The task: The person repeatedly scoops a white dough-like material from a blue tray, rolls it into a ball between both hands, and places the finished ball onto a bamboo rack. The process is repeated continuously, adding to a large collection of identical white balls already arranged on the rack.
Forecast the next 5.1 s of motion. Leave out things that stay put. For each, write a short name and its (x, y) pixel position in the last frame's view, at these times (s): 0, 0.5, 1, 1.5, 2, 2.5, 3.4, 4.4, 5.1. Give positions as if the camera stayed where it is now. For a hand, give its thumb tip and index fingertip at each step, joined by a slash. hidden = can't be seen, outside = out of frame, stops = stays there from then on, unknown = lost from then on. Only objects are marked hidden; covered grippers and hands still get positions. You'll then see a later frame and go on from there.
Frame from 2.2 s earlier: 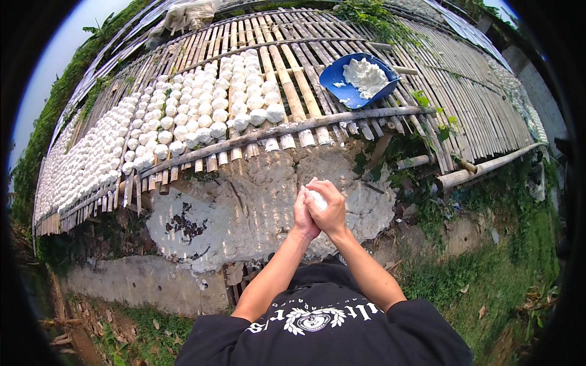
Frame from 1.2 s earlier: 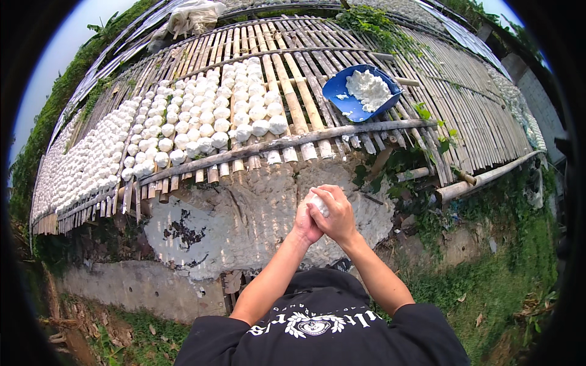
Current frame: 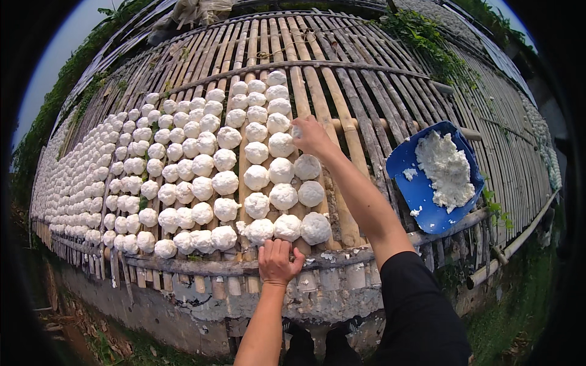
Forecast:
white dough ball: hidden hidden hidden (430, 184) (431, 183) (354, 353) outside outside outside
left hand: (294, 250)/(287, 252) (288, 252)/(282, 254) (282, 248)/(275, 251) (282, 249)/(275, 251) (290, 241)/(282, 244) (343, 323)/(372, 322) (341, 353)/(364, 349) stops
right hand: (294, 142)/(293, 121) (449, 157)/(463, 151) (419, 176)/(432, 168) (414, 176)/(424, 174) (423, 186)/(428, 170) (355, 364)/(369, 336) outside outside outside

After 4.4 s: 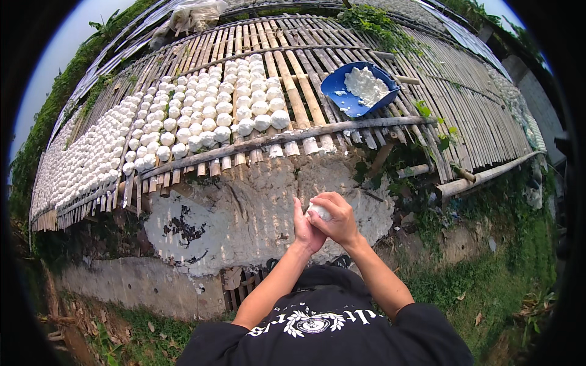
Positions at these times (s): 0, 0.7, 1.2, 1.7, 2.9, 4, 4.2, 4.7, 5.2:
white dough ball: (320, 212) (313, 214) (315, 209) (316, 206) (317, 203) (310, 195) (308, 194) (310, 194) (310, 199)
left hand: (303, 199)/(325, 196) (305, 195)/(326, 191) (302, 192)/(322, 188) (304, 191)/(326, 188) (303, 182)/(326, 186) (302, 182)/(319, 179) (295, 183)/(317, 177) (307, 180)/(325, 180) (300, 182)/(318, 178)
right hand: (308, 216)/(314, 194) (300, 225)/(303, 196) (309, 207)/(314, 192) (301, 214)/(308, 193) (307, 208)/(310, 186) (299, 199)/(303, 187) (299, 196)/(302, 187) (298, 194)/(302, 182) (298, 200)/(299, 191)

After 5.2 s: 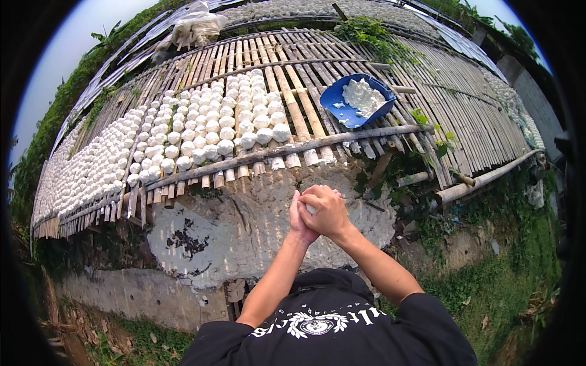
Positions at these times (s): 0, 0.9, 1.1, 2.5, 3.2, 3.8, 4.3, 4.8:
white dough ball: (311, 208) (336, 192) (333, 168) (269, 88) stops
white dough ball: hidden hidden hidden hidden (358, 98) (357, 96) (349, 117) (346, 120)
left hand: (301, 192)/(319, 187) (280, 167)/(277, 161) (279, 162)/(277, 158) (280, 170)/(276, 163) (275, 169)/(271, 161) stops
right hand: (300, 208)/(301, 200) (347, 176)/(334, 182) (339, 157)/(338, 159) (370, 76)/(376, 72) (352, 104)/(361, 93) (356, 100)/(364, 89) (341, 117)/(353, 110) (337, 120)/(343, 115)

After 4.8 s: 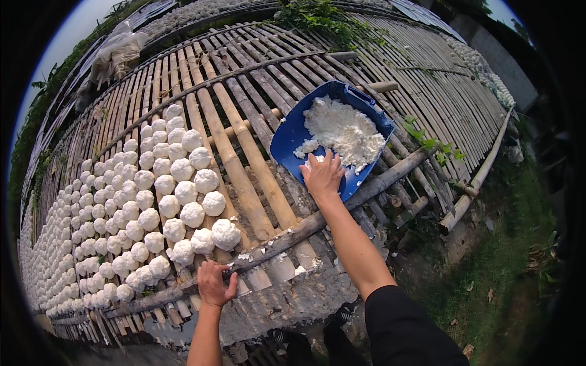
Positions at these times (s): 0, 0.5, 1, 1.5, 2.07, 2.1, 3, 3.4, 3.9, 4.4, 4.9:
white dough ball: (318, 164) (336, 151) outside outside outside outside outside outside outside outside outside
left hand: (234, 275)/(225, 269) (236, 268)/(227, 262) (288, 336)/(309, 333) (284, 359)/(324, 352) (278, 349)/(306, 338) (279, 348)/(307, 338) (289, 356)/(318, 342) (286, 354)/(319, 343) (292, 348)/(330, 349) (287, 343)/(322, 341) (287, 348)/(319, 346)
right hand: (305, 167)/(313, 156) (328, 135)/(327, 136) outside/(295, 363) outside outside outside outside outside outside outside outside

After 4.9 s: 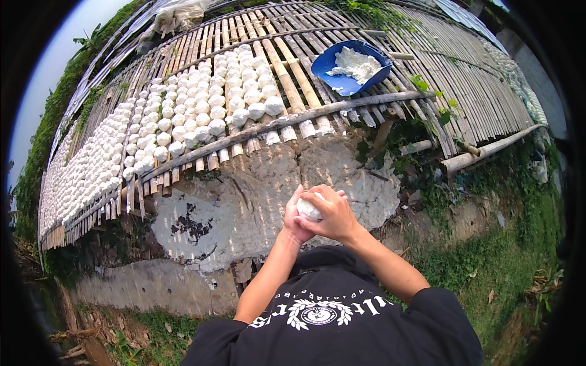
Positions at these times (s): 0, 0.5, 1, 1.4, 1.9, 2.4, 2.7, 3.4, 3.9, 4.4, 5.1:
white dough ball: (309, 209) (305, 205) (302, 201) (309, 171) (292, 78) (259, 52) stops
white dough ball: hidden hidden hidden hidden hidden hidden hidden hidden (355, 59) (343, 88) (347, 90)
left hand: (297, 189)/(323, 189) (291, 185)/(318, 182) (295, 175)/(324, 174) (274, 149)/(292, 162) (263, 133)/(259, 134) (266, 140)/(261, 141) (265, 140)/(261, 141) (259, 142)/(254, 142) stops
right hand: (300, 218)/(301, 191) (296, 218)/(295, 188) (291, 215)/(293, 188) (310, 152)/(308, 158) (287, 78)/(295, 79) (256, 59)/(263, 49) (276, 39)/(281, 31) (343, 73)/(351, 58) (353, 63)/(357, 55) (347, 94)/(339, 80) (331, 92)/(345, 84)

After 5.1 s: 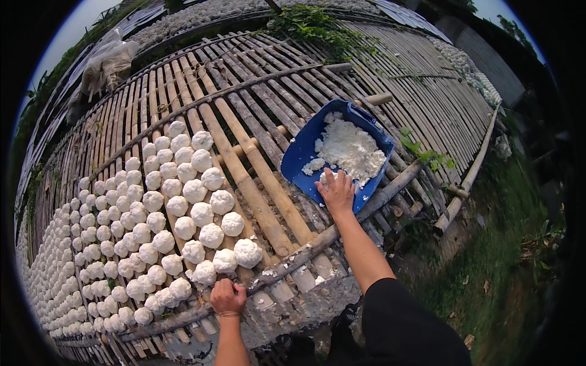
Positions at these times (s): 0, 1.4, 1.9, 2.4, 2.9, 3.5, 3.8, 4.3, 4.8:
white dough ball: (331, 180) (349, 184) outside outside outside outside outside outside outside
left hand: (237, 286)/(232, 288) (234, 279)/(230, 283) (299, 350)/(332, 335) outside/(321, 353) outside/(334, 353) outside (319, 364)/(340, 356) (312, 361)/(340, 352) (308, 363)/(343, 350)
right hand: (310, 188)/(327, 169) (346, 173)/(339, 166) outside/(335, 351) outside outside outside outside outside outside

